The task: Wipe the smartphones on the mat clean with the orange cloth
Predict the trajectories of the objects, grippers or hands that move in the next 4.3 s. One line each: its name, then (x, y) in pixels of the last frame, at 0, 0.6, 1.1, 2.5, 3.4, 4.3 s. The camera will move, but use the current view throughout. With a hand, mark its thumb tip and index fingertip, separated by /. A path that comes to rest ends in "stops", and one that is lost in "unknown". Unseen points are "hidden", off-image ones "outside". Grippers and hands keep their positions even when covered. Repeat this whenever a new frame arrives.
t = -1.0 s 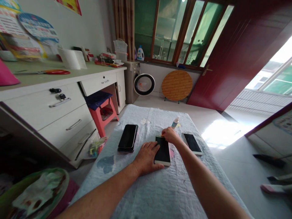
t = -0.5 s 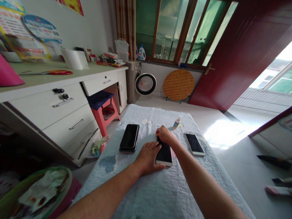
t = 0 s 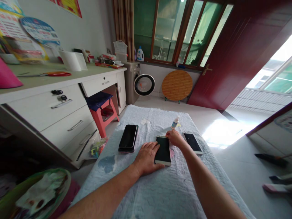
orange cloth: (167, 137) (171, 155) (173, 163) (153, 139) hidden (168, 150)
left hand: (166, 168)/(161, 146) (165, 167)/(161, 146) (165, 167)/(161, 146) (162, 166)/(161, 155) (160, 164)/(155, 136) (161, 157)/(162, 151)
right hand: (168, 135)/(166, 137) (172, 150)/(169, 154) (176, 162)/(173, 166) (155, 138)/(153, 140) (156, 160)/(154, 161) (169, 152)/(167, 154)

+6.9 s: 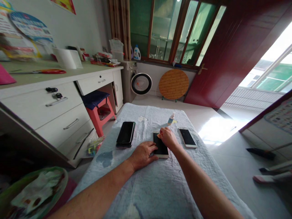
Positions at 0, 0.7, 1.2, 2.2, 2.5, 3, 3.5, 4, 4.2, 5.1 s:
orange cloth: (159, 136) (156, 139) (161, 150) (152, 132) (158, 131) (161, 141) (159, 155) (166, 155) (169, 155) (175, 157)
right hand: (161, 134)/(160, 134) (157, 139)/(155, 142) (162, 150)/(160, 153) (153, 130)/(151, 132) (159, 130)/(158, 132) (161, 140)/(161, 144) (159, 155)/(159, 158) (168, 156)/(165, 156) (169, 155)/(168, 156) (171, 153)/(168, 149)

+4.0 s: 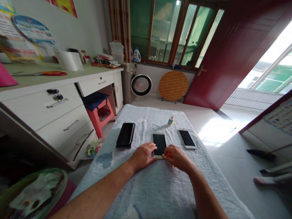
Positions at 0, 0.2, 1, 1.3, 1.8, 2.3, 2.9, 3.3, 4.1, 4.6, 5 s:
white smartphone: (160, 145) (160, 145) (160, 143) (158, 142) (157, 141) (154, 139) (157, 142) stops
orange cloth: (165, 156) (169, 156) (174, 158) (172, 158) (169, 159) (168, 159) (168, 160) (169, 160) (159, 150) (158, 135) (153, 133)
left hand: (157, 160)/(158, 150) (157, 159)/(158, 150) (157, 159)/(158, 149) (162, 158)/(158, 148) (158, 153)/(159, 144) (153, 150)/(154, 137) (154, 153)/(154, 139) (155, 158)/(154, 142) (156, 158)/(155, 145) stops
right hand: (168, 157)/(165, 157) (168, 156)/(168, 157) (171, 154)/(168, 150) (170, 155)/(165, 147) (166, 155)/(160, 146) (164, 154)/(161, 144) (164, 155)/(161, 146) (165, 155)/(162, 146) (159, 149)/(160, 153) (159, 134)/(158, 138) (153, 135)/(152, 137)

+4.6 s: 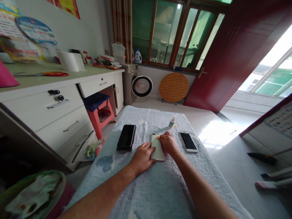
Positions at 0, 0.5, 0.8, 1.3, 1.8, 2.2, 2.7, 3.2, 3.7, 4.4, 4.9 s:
orange cloth: (159, 137) (153, 136) (152, 136) (157, 133) (153, 134) (156, 133) (163, 139) (165, 154) (161, 158) (159, 135) (156, 142)
right hand: (160, 137)/(159, 141) (154, 137)/(153, 140) (152, 135)/(151, 138) (157, 133)/(156, 134) (154, 133)/(152, 133) (157, 133)/(156, 134) (164, 138)/(163, 139) (167, 153)/(165, 154) (163, 158)/(161, 160) (159, 133)/(158, 137) (156, 141)/(155, 145)

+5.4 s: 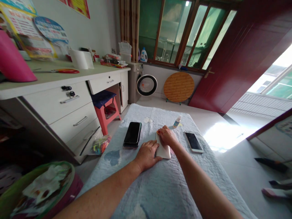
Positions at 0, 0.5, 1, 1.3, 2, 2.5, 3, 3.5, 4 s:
orange cloth: (158, 133) (156, 135) (158, 134) (160, 134) (163, 134) (159, 143) (159, 147) (158, 151) (165, 158)
left hand: (163, 159)/(160, 147) (161, 159)/(156, 134) (160, 157)/(153, 132) (160, 157)/(155, 134) (162, 158)/(161, 144) (161, 157)/(158, 135) (161, 157)/(157, 133) (158, 158)/(162, 144) (158, 152)/(163, 147)
right hand: (159, 132)/(157, 133) (157, 135)/(155, 138) (156, 153)/(154, 155) (157, 152)/(155, 155) (165, 132)/(163, 134) (160, 142)/(157, 144) (156, 147)/(154, 146) (159, 156)/(155, 158) (168, 158)/(167, 159)

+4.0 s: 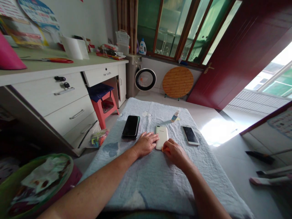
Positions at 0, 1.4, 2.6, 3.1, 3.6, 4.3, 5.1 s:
orange cloth: (163, 150) (164, 142) (164, 144) (167, 128) (169, 139) (177, 136) (178, 134)
left hand: (155, 145)/(161, 140) (160, 149)/(162, 139) stops
right hand: (166, 150)/(164, 150) (164, 142)/(163, 145) (165, 144)/(162, 147) (167, 127)/(164, 129) (171, 140)/(168, 144) (176, 134)/(176, 133) (177, 136)/(175, 135)

